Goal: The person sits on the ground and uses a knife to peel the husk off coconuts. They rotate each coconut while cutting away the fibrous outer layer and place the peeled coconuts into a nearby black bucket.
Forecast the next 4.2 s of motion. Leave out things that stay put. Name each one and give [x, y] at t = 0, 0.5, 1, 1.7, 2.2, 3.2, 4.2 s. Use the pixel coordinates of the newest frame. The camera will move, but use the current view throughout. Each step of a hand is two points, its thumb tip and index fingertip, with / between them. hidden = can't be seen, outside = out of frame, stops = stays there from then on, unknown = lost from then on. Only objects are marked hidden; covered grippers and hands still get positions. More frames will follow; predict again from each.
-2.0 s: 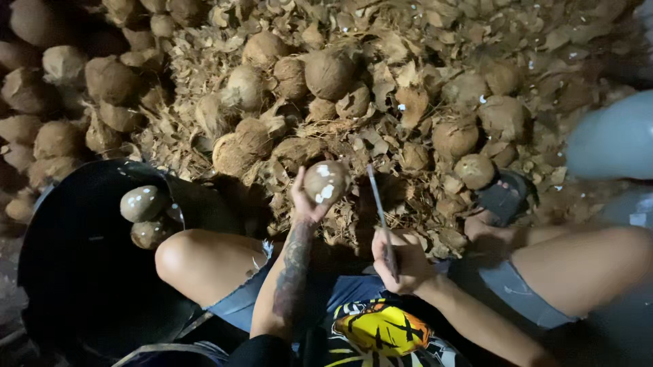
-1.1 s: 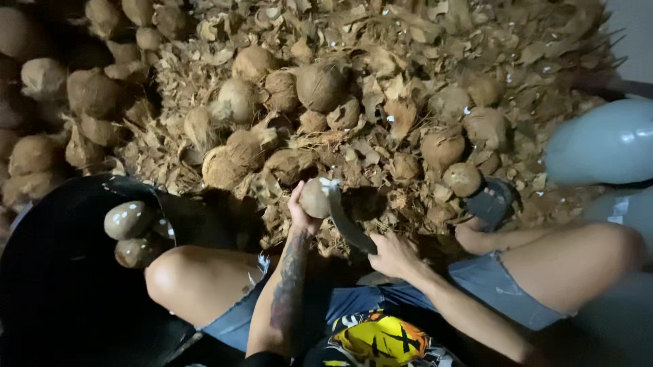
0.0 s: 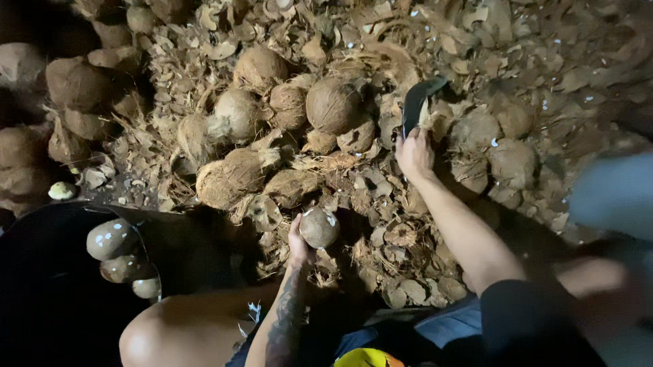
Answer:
peeled coconut with white patches: [319, 227] [313, 217] [258, 203] [154, 247] [191, 239] hidden hidden
curved knife: [414, 105] [410, 120] [410, 120] [410, 120] [410, 120] [410, 120] [424, 115]
large black bucket: [92, 285] [92, 285] [92, 285] [92, 285] [92, 285] [62, 322] [84, 292]
left hand: [301, 210]/[314, 210] [294, 200]/[308, 201] [190, 207]/[209, 202] [123, 293]/[134, 296] [140, 300]/[158, 299] [111, 220]/[119, 221] [286, 201]/[283, 202]
right hand: [395, 140]/[416, 128] [333, 198]/[342, 181] [247, 225]/[251, 181] [178, 265]/[136, 244] [193, 244]/[197, 246] [413, 190]/[411, 180] [414, 157]/[419, 148]

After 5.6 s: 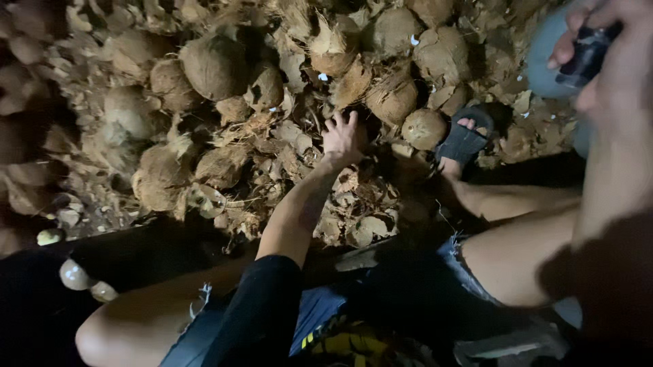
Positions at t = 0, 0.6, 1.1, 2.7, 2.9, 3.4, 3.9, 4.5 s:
curved knife: [590, 51] [490, 84] [382, 321] [329, 253] [298, 228] [304, 167] [415, 77] [325, 44]
fibrous brown coconut: [352, 138] [271, 183] [260, 185] [250, 186] [239, 191] [257, 218] [259, 213] [259, 209]
piece of coconut husk: hidden hidden hidden hidden hidden [275, 224] [340, 116] hidden
left hand: [361, 163]/[354, 120] [234, 178]/[257, 158] [227, 185]/[248, 175] [215, 194]/[222, 183] [222, 198]/[223, 186] [255, 232]/[262, 194] [241, 220]/[254, 187] [223, 208]/[243, 179]
right hand: [595, 19]/[589, 30] [440, 92]/[457, 104] [301, 272]/[302, 281] [287, 248]/[295, 250] [300, 240]/[303, 247] [283, 212]/[294, 207] [371, 118]/[378, 108] [289, 82]/[300, 75]

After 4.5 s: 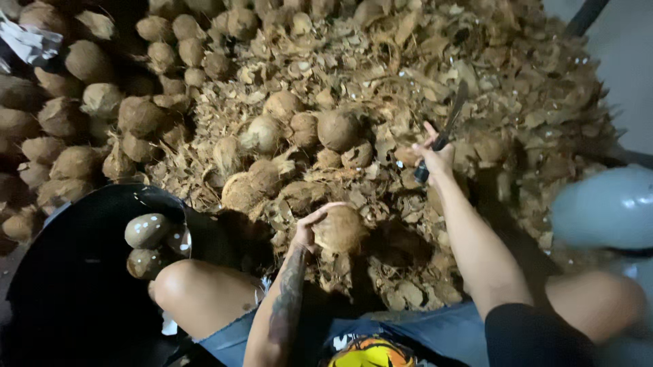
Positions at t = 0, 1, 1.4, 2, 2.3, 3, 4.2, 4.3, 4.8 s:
curved knife: [445, 131] [357, 260] [373, 268] [369, 260] [388, 287] [371, 261] [381, 231] [424, 307] [397, 237]
fibrous brown coconut: [339, 228] [326, 227] [329, 221] [330, 223] [329, 222] stops
left hand: [321, 212]/[338, 201] [316, 209]/[324, 210] [318, 205]/[331, 209] [315, 204]/[329, 207] [319, 204]/[333, 209] [310, 205]/[325, 208] [307, 197]/[322, 197] [310, 200]/[324, 201] [311, 205]/[328, 210]
right hand: [412, 144]/[422, 142] [363, 298]/[369, 310] [366, 294]/[376, 307] [373, 300]/[381, 314] [368, 290]/[372, 293] [373, 299]/[377, 304] [364, 294]/[373, 302] [368, 296]/[374, 296] [375, 281]/[398, 292]

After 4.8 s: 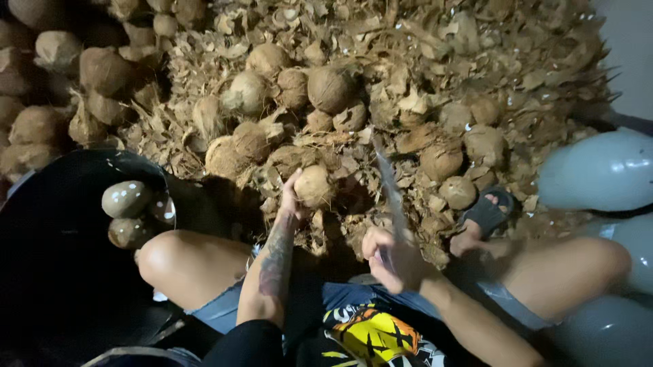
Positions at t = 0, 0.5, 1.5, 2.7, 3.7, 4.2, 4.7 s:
curved knife: [391, 204] [363, 226] [387, 226] [373, 192] [378, 235] [372, 243] [359, 225]
left hand: [300, 172]/[318, 177] [313, 178]/[323, 183] [304, 175]/[315, 176] [298, 172]/[316, 172] [291, 170]/[312, 167] [300, 171]/[318, 170] [301, 175]/[316, 172]
right hand: [369, 249]/[391, 259] [356, 265]/[364, 270] [375, 249]/[381, 264] [374, 248]/[378, 256] [367, 256]/[373, 272] [363, 262]/[368, 274] [364, 266]/[371, 276]

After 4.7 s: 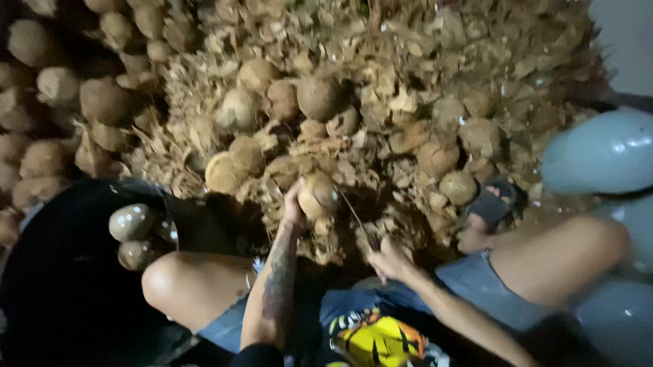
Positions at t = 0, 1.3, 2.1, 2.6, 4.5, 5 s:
curved knife: [359, 224] [355, 221] [368, 206] [377, 213] [432, 287] [438, 233]
right hand: [368, 265]/[375, 275] [367, 256]/[371, 251] [371, 257]/[376, 268] [373, 248]/[377, 264] [435, 252]/[437, 275] [377, 264]/[381, 268]

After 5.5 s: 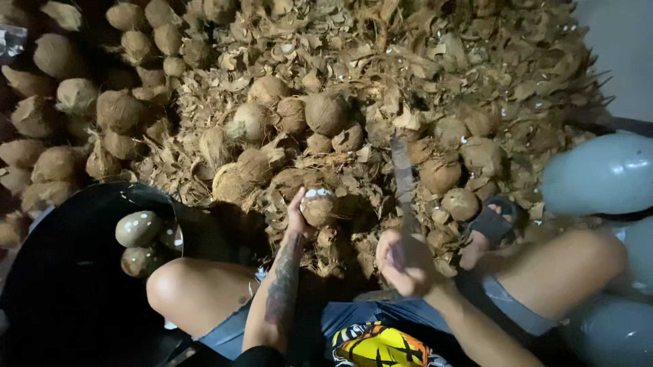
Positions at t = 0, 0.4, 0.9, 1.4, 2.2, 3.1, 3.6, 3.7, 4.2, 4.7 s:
curved knife: [404, 199] [365, 210] [364, 241] [374, 260] [351, 234] [476, 276] [400, 203] [447, 300] [420, 261] [347, 224]
fibrous brown coconut: [319, 207] [315, 204] [322, 215] [311, 206] [317, 205] [321, 204] [314, 206] [316, 208] [314, 204] [312, 193]
left hand: [304, 192]/[322, 193] [296, 190]/[314, 198] [312, 201]/[326, 199] [297, 195]/[306, 191] [301, 192]/[313, 194] [307, 189]/[317, 189] [300, 193]/[310, 191] [300, 195]/[311, 190] [300, 189]/[316, 192] [289, 188]/[298, 182]
right hand: [378, 267]/[384, 269] [372, 263]/[379, 276] [371, 285]/[379, 297] [364, 273]/[372, 282] [365, 294]/[371, 296] [370, 274]/[379, 277] [373, 270]/[377, 275] [365, 268]/[371, 270] [363, 260]/[365, 256] [346, 273]/[350, 272]

